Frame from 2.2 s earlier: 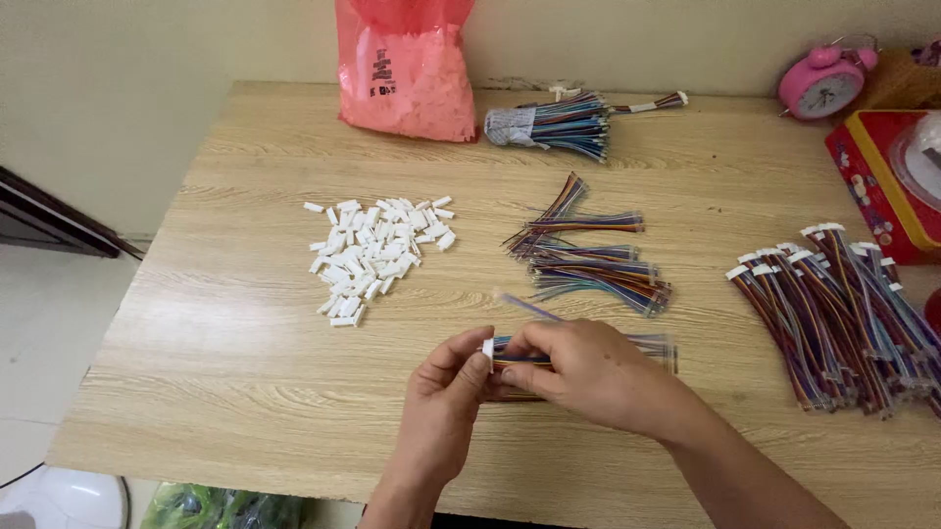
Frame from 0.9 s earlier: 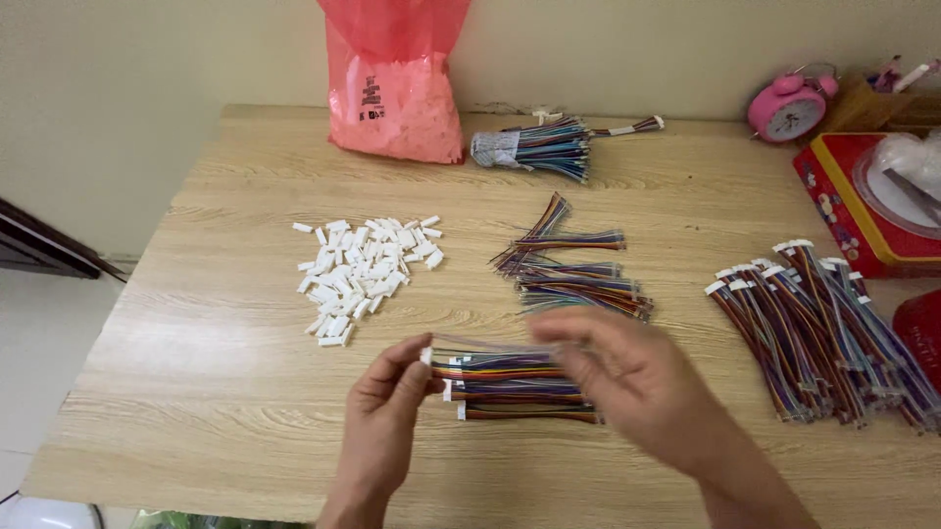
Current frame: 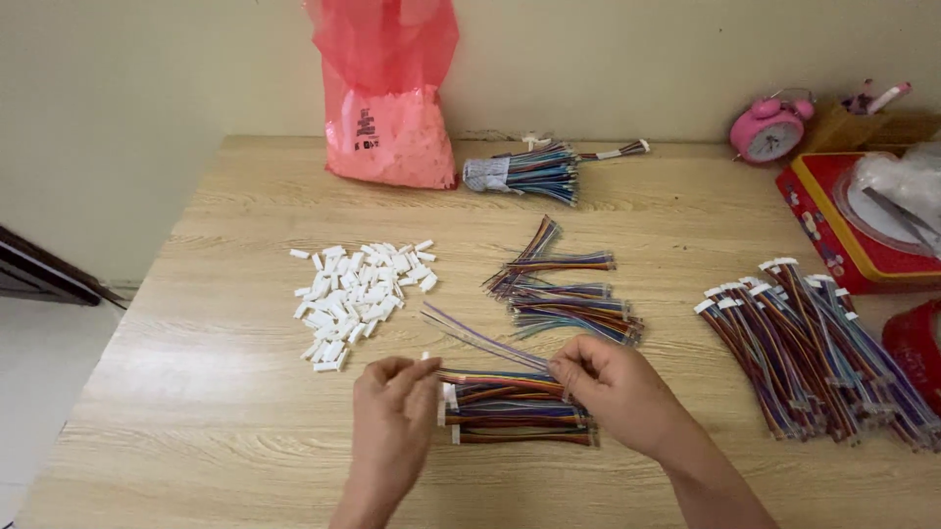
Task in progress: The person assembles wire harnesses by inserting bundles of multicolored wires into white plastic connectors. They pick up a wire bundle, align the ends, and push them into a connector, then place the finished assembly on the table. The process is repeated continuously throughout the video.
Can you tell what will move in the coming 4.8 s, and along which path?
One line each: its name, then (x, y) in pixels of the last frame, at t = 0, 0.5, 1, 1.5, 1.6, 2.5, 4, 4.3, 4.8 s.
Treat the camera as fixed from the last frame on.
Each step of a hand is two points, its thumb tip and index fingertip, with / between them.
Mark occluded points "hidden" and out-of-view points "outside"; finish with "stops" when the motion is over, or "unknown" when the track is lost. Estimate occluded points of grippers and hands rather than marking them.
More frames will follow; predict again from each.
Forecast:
multicolored wire bundle with white connector: (503, 375) (490, 376) (506, 394) (507, 382) (510, 391) (498, 396) (504, 399) (523, 405) (513, 398)
left hand: (434, 380)/(433, 362) (525, 389)/(522, 379) (490, 378)/(499, 377) (441, 369)/(453, 370) (463, 373)/(474, 382) (474, 380)/(485, 379) (477, 381)/(488, 378) (477, 408)/(485, 405) (470, 393)/(481, 395)
right hand: (556, 367)/(557, 377) (537, 383)/(538, 391) (547, 394)/(542, 400) (566, 368)/(574, 371) (534, 367)/(537, 347) (500, 390)/(511, 394) (504, 387)/(511, 394) (513, 380)/(517, 390) (507, 394)/(520, 398)

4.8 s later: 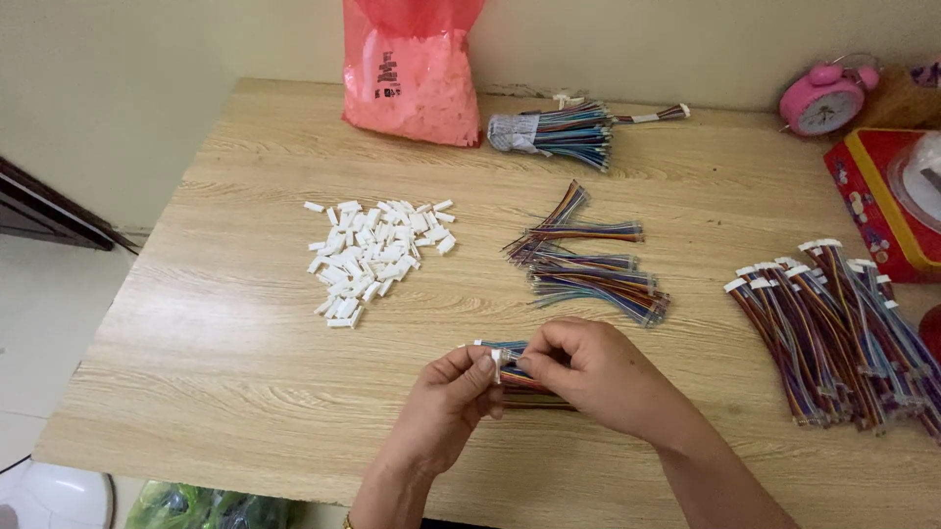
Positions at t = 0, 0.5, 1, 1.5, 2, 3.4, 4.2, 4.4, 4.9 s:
multicolored wire bundle with white connector: (529, 367) (532, 370) (534, 368) (537, 364) (538, 366) stops
left hand: (486, 360)/(497, 363) (483, 357)/(497, 358) (485, 356)/(500, 360) (489, 358)/(502, 353) (494, 357)/(506, 355) (499, 366)/(510, 361) stops

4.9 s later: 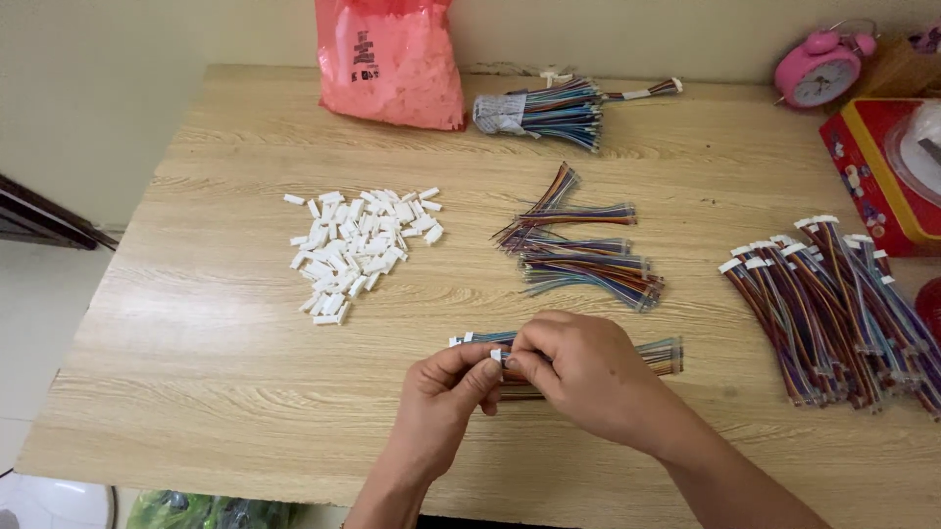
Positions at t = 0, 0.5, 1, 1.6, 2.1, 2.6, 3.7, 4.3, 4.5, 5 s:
multicolored wire bundle with white connector: (538, 357) (536, 353) (535, 341) (516, 339) stops
multicolored wire bundle: (578, 215) (578, 215) (578, 215) (612, 178) (495, 309) (471, 331) (472, 315) (464, 318) (465, 320) (492, 323)
left hand: (494, 364)/(507, 355) (483, 361)/(495, 355) (469, 345)/(466, 325) (462, 348)/(457, 324) (526, 328)/(542, 299) (527, 349)/(538, 344) (528, 352)/(541, 351) (513, 342)/(528, 348) (506, 337)/(523, 349) (474, 324)/(489, 328)
right hand: (515, 360)/(527, 360) (506, 363)/(515, 360) (567, 245)/(566, 242) (658, 181)/(665, 176) (552, 341)/(566, 334) (557, 340)/(555, 333) (551, 334)/(547, 351) (548, 342)/(541, 354) (548, 344)/(543, 355) (566, 347)/(561, 360)

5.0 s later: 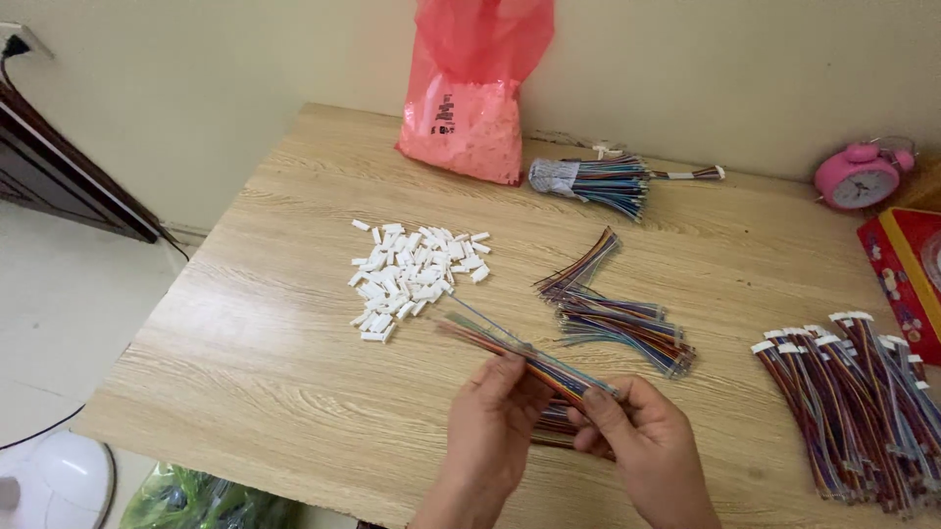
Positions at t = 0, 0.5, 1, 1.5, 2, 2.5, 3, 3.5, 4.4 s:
multicolored wire bundle: (529, 360) (549, 369) (547, 385) (554, 386) (571, 399) (577, 403) (567, 390) (616, 373) (620, 379)
left hand: (515, 357)/(528, 363) (470, 341)/(481, 338) (518, 363)/(523, 369) (527, 375)/(534, 387) (530, 383)/(547, 383) (541, 390)/(553, 390) (537, 381)/(550, 389) (509, 302)/(501, 292) (536, 378)/(538, 366)
right hand: (596, 394)/(589, 406) (621, 390)/(614, 404) (543, 400)/(542, 378) (545, 389)/(534, 386) (558, 403)/(557, 409) (566, 408)/(565, 416) (555, 394)/(546, 400) (581, 366)/(581, 378) (581, 363)/(576, 378)

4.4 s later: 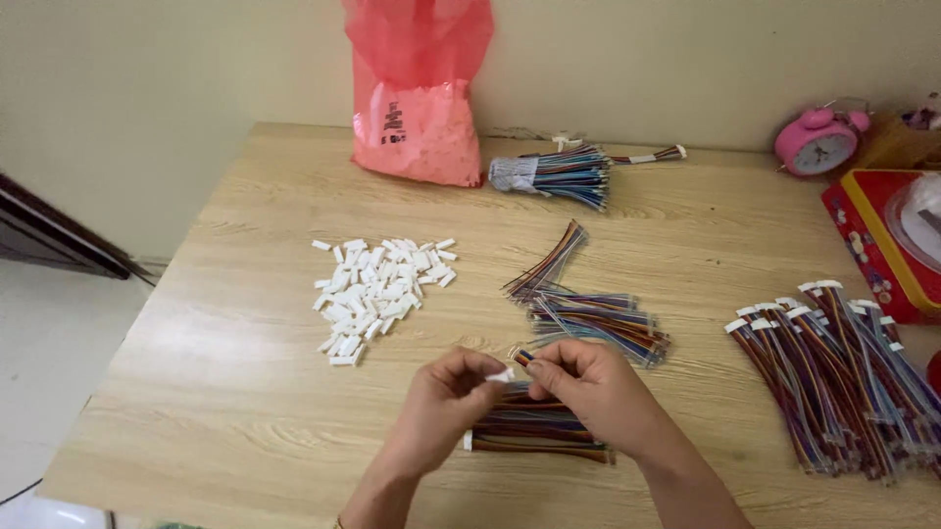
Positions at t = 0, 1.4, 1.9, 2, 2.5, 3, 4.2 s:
multicolored wire bundle: (573, 379) (580, 440) (590, 439) (591, 442) (592, 444) (591, 445) (598, 437)
white plastic connector: (501, 376) (495, 416) (499, 419) stops
left hand: (495, 388)/(497, 375) (486, 415)/(500, 388) (489, 418)/(505, 390) (492, 419)/(506, 391) stops
right hand: (536, 367)/(535, 382) (527, 440)/(541, 450) (527, 446)/(539, 446) (526, 446)/(538, 444) (530, 449)/(539, 447) (528, 450)/(540, 453) (534, 442)/(541, 443)

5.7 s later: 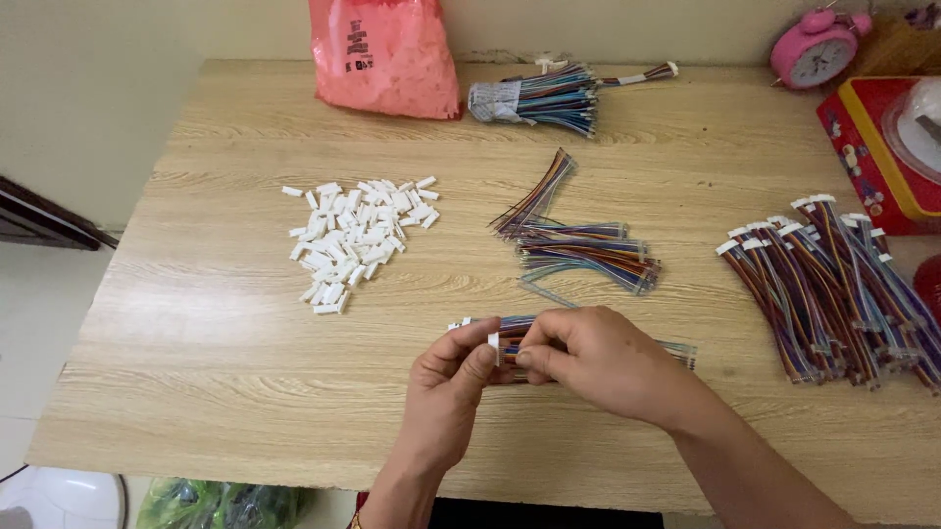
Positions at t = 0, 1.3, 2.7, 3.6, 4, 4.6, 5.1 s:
multicolored wire bundle: (581, 351) (586, 340) (488, 324) (487, 304) (515, 316) (521, 330) (515, 341)
white plastic connector: (494, 348) (497, 341) (397, 319) hidden hidden hidden hidden
left hand: (492, 350)/(499, 326) (493, 346)/(508, 335) (393, 323)/(400, 305) (529, 322)/(533, 323) (490, 306)/(498, 311) (485, 312)/(494, 329) (491, 320)/(504, 322)
right hand: (530, 358)/(535, 364) (517, 352)/(527, 363) (549, 319)/(560, 329) (535, 319)/(535, 323) (569, 322)/(566, 332) (523, 318)/(521, 297) (513, 329)/(523, 340)

